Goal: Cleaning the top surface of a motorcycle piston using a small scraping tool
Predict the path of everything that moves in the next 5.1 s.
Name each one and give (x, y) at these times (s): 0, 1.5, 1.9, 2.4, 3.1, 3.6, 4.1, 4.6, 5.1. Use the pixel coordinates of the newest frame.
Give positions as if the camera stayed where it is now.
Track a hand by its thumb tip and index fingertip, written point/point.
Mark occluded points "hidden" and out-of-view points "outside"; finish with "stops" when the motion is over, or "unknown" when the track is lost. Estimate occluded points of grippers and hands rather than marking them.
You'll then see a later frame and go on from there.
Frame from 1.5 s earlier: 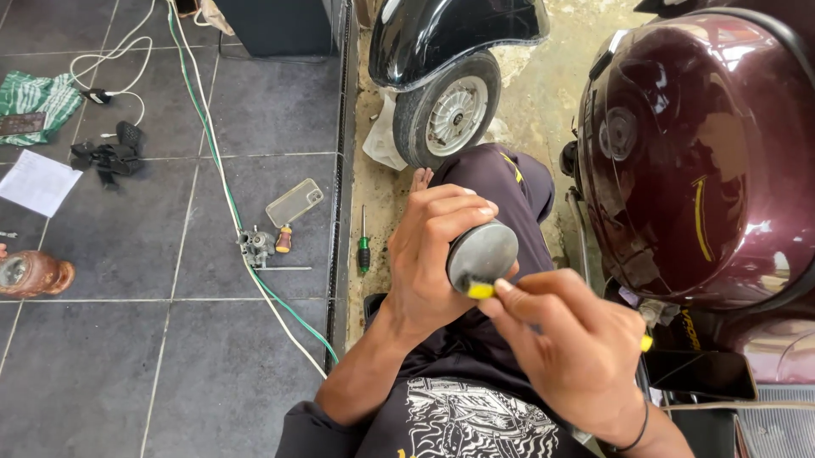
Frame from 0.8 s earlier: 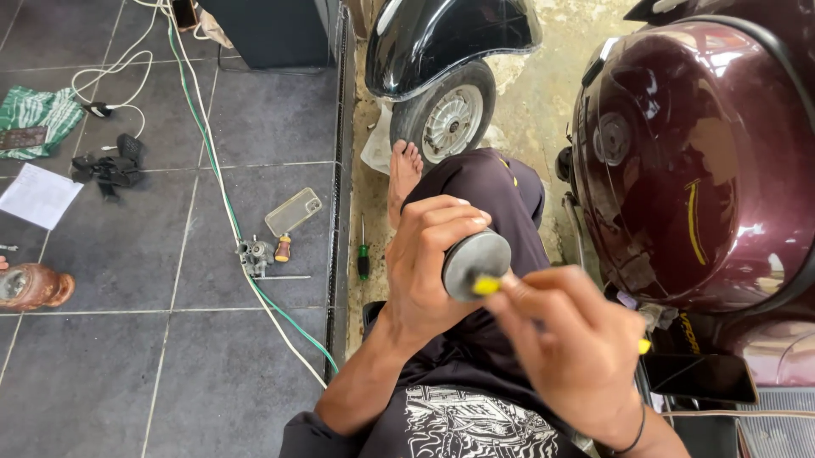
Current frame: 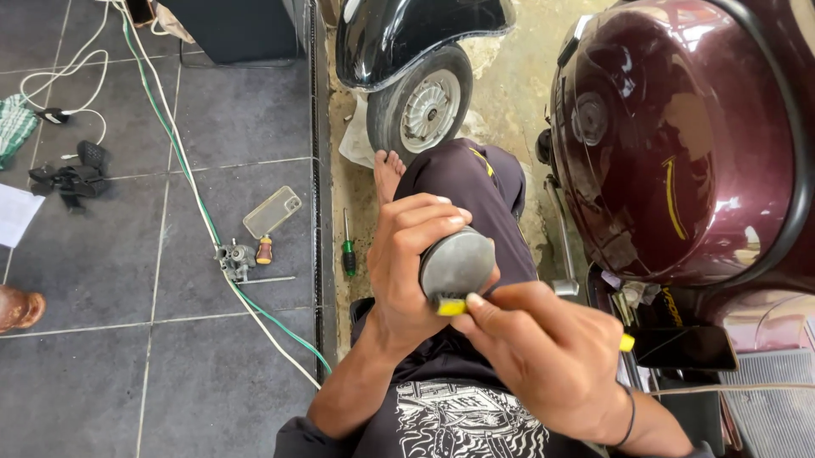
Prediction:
grey metal piston: (456, 267) (466, 260) (466, 264) (470, 259) (472, 262) (470, 267) (475, 264) (470, 263) (464, 264)
small yellow-handled brush: (534, 324) (548, 316) (560, 309) (553, 309) (563, 295) (560, 308) (568, 308) (568, 309) (560, 320)
left hand: (498, 265)/(456, 221) (504, 254)/(468, 218) (508, 268)/(469, 225) (507, 254)/(472, 220) (509, 259)/(473, 221) (504, 303)/(473, 224) (514, 266)/(478, 223) (510, 275)/(472, 223) (506, 262)/(466, 222)
right hand: (459, 318)/(479, 307) (472, 308)/(496, 299) (483, 291)/(511, 284) (482, 294)/(502, 284) (499, 274)/(519, 275) (489, 290)/(511, 285) (494, 285)/(519, 282) (494, 288)/(519, 283) (487, 303)/(512, 299)

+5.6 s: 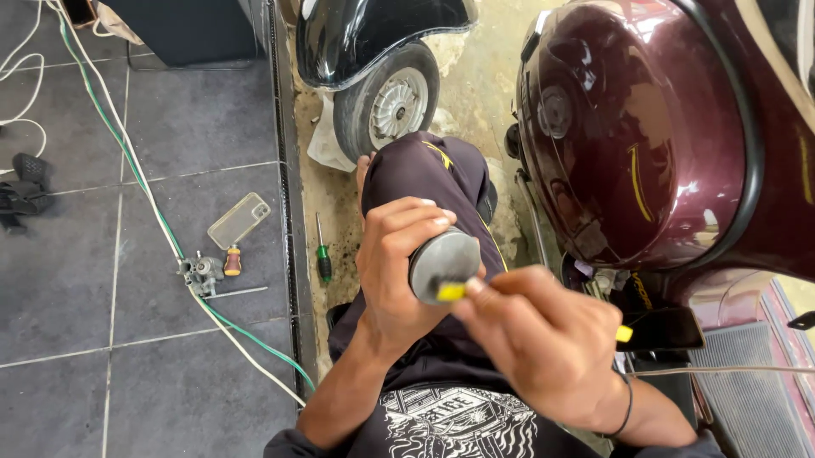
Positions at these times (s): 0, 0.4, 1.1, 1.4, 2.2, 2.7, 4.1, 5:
grey metal piston: (443, 265) (447, 269) (450, 270) (455, 269) (465, 255) (491, 260) (495, 265) (516, 278)
small yellow-handled brush: (534, 312) (552, 291) (537, 311) (553, 290) (549, 378) (714, 448) outside (646, 362)
left hand: (481, 257)/(442, 223) (492, 273)/(446, 225) (485, 265)/(449, 228) (493, 267)/(456, 227) (508, 249)/(470, 219) (542, 262)/(501, 225) (543, 264)/(499, 231) (560, 285)/(519, 215)
right hand: (455, 302)/(480, 292) (479, 275)/(498, 272) (468, 299)/(487, 283) (484, 276)/(504, 276) (519, 435)/(507, 382) (638, 447)/(650, 434) (563, 439)/(596, 457) (583, 349)/(595, 321)

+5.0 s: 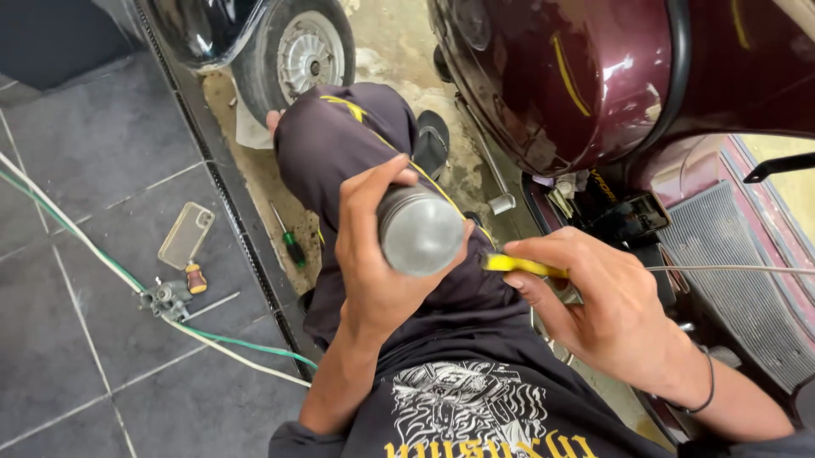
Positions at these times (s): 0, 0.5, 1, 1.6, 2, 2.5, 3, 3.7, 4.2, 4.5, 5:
grey metal piston: (420, 232) (418, 247) (423, 285) (435, 323) (440, 307) (430, 312) (423, 271) (422, 263) (412, 257) (412, 261) (410, 243)
small yellow-handled brush: (573, 276) (533, 265) (538, 310) (582, 322) (567, 293) (558, 237) (560, 217) (558, 206) (548, 199) (535, 226) (545, 204)
left hand: (471, 223)/(398, 164) (460, 241)/(416, 203) (467, 272)/(415, 236) (488, 307)/(436, 276) (477, 299)/(438, 264) (473, 296)/(424, 266) (460, 252)/(417, 224) (447, 233)/(414, 216) (440, 223)/(404, 208) (446, 257)/(406, 210) (453, 242)/(406, 191)
right hand: (512, 280)/(517, 248) (459, 275)/(462, 249) (451, 329)/(450, 305) (480, 319)/(486, 314) (457, 345)/(466, 320) (453, 291)/(495, 249) (446, 259)/(496, 242) (433, 246)/(491, 227) (429, 234)/(484, 221) (419, 273)/(485, 259) (421, 263)/(480, 237)

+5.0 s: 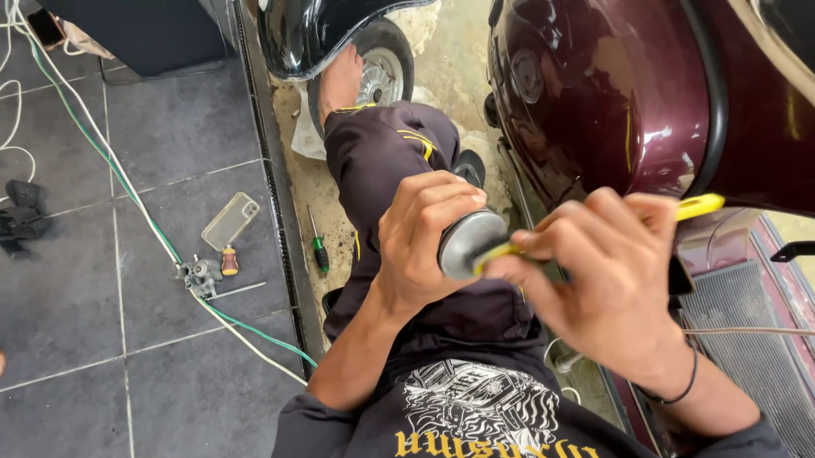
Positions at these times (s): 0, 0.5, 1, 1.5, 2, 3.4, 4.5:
grey metal piston: (472, 246) (443, 228) (428, 228) (429, 224) (446, 236) (422, 232) (423, 221)
small yellow-handled brush: (599, 233) (546, 223) (519, 219) (527, 211) (540, 208) (515, 215) (526, 201)
left hand: (511, 251)/(477, 201) (478, 255)/(446, 190) (466, 221)/(427, 194) (468, 226)/(429, 189) (484, 235)/(447, 197) (460, 244)/(420, 196) (460, 214)/(419, 187)
right hand: (478, 266)/(532, 255) (450, 258)/(494, 248) (446, 246)/(481, 244) (444, 246)/(484, 233) (457, 245)/(498, 228) (432, 253)/(472, 242) (441, 229)/(485, 223)

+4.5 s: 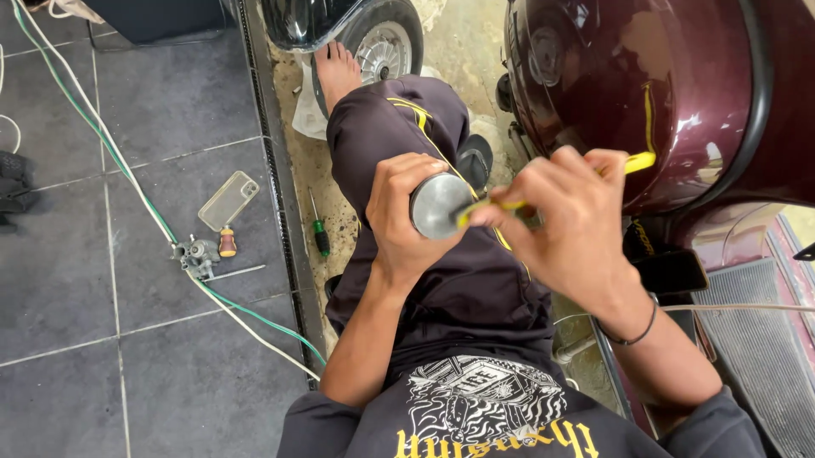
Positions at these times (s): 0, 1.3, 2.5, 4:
grey metal piston: (442, 206) (445, 202) (446, 224) (459, 234)
small yellow-handled brush: (556, 188) (546, 180) (538, 205) (589, 212)
left hand: (483, 200)/(440, 169) (480, 194)/(442, 167) (470, 222)/(443, 189) (496, 235)/(460, 186)
right hand: (461, 215)/(508, 211) (450, 206)/(500, 203) (442, 228)/(490, 226) (472, 252)/(525, 238)

